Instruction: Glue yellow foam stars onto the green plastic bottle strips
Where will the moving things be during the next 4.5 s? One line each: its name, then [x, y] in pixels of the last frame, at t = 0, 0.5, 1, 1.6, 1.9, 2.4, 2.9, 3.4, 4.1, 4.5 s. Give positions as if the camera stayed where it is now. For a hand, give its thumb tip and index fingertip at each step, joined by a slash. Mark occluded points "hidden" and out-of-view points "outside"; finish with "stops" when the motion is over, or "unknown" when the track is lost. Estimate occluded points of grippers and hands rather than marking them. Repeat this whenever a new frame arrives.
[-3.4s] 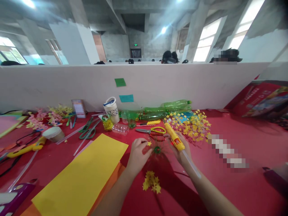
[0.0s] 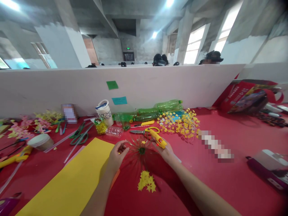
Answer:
yellow hot glue gun: [158, 139] [163, 137] [168, 136] [169, 136] [169, 151] [165, 157] [165, 157] [165, 157] [165, 157] [163, 154]
left hand: [128, 148]/[128, 143] [127, 149]/[127, 148] [127, 147]/[128, 142] [120, 144]/[123, 142] [120, 146]/[121, 139] [125, 148]/[127, 145] [124, 149]/[126, 145] [138, 161]/[140, 162] [143, 171]/[143, 177] [132, 156]/[132, 160]

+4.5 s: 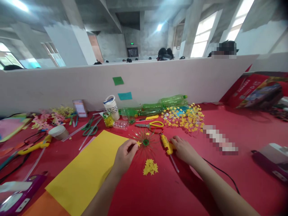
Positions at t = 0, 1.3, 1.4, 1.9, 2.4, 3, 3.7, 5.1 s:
yellow hot glue gun: [166, 145] [160, 145] [160, 145] [160, 145] [159, 145] [159, 145] [159, 144] [159, 138]
yellow foam star: [139, 143] [140, 138] [140, 138] [141, 138] [141, 138] [141, 138] [141, 138] [145, 140]
left hand: [137, 145]/[138, 149] [140, 140]/[141, 143] [140, 140]/[141, 143] [140, 140]/[141, 143] [140, 140]/[141, 143] [140, 140]/[141, 143] [140, 139]/[141, 142] [144, 141]/[144, 146]
right hand: [178, 150]/[171, 144] [157, 151]/[155, 151] [157, 151]/[155, 151] [157, 150]/[155, 150] [157, 151]/[157, 153] [157, 151]/[158, 155] [157, 151]/[159, 155] [155, 144]/[156, 144]

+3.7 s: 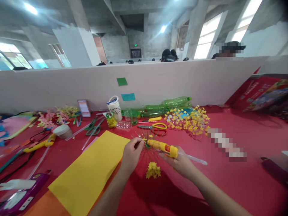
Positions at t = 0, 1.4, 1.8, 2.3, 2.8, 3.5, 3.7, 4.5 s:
yellow hot glue gun: [164, 148] [164, 142] [160, 146] [171, 124] [165, 123] [159, 121] [160, 122] [164, 120]
yellow foam star: [144, 140] [148, 142] [150, 145] hidden hidden hidden [151, 139] hidden
left hand: [143, 141]/[145, 144] [148, 144]/[148, 148] [151, 147]/[149, 150] [141, 138]/[142, 138] [145, 133]/[145, 130] [144, 129]/[148, 128] [144, 132]/[147, 130] [146, 135]/[149, 135]
right hand: [161, 154]/[163, 159] [159, 147]/[161, 147] [155, 148]/[156, 148] [163, 129]/[163, 131] unknown

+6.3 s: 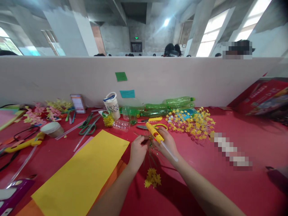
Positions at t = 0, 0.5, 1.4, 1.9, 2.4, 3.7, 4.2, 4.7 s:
yellow hot glue gun: [155, 133] [155, 134] [157, 136] [156, 136] [156, 136] [159, 132] [166, 128] hidden
left hand: [149, 142]/[152, 139] [149, 142]/[151, 140] [149, 141]/[149, 141] [149, 141]/[149, 141] [149, 140]/[149, 140] [151, 141]/[151, 141] [144, 137]/[144, 136] [145, 135]/[146, 134]
right hand: [155, 139]/[155, 137] [155, 138]/[155, 137] [154, 141]/[156, 143] [154, 141]/[154, 140] [154, 141]/[157, 142] [156, 137]/[157, 136] [160, 132]/[161, 132] unknown

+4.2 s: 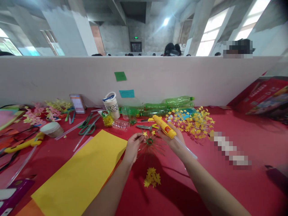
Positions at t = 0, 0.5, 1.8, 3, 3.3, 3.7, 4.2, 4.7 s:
yellow foam star: [145, 134] [148, 138] [151, 131] [150, 133] [151, 133] [148, 132] stops
left hand: [144, 137]/[143, 136] [145, 135]/[145, 134] [148, 137]/[150, 135] [150, 130]/[148, 133] [148, 128]/[148, 130] [147, 133]/[145, 128] [144, 135]/[144, 129] [137, 135]/[138, 131]

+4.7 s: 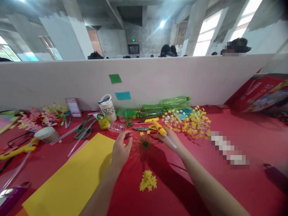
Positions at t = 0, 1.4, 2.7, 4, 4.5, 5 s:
yellow hot glue gun: [159, 128] hidden [180, 150] stops
green bottle top cut into strips: [145, 145] [145, 145] [146, 141] [140, 142] stops
yellow foam star: [148, 132] [148, 132] [157, 125] [148, 125] stops
yellow foam star: [142, 134] [142, 134] [149, 127] [139, 128] [139, 130] [137, 127]
left hand: [131, 138]/[133, 133] [120, 139]/[119, 135] [146, 150]/[146, 137] [139, 144]/[139, 138] stops

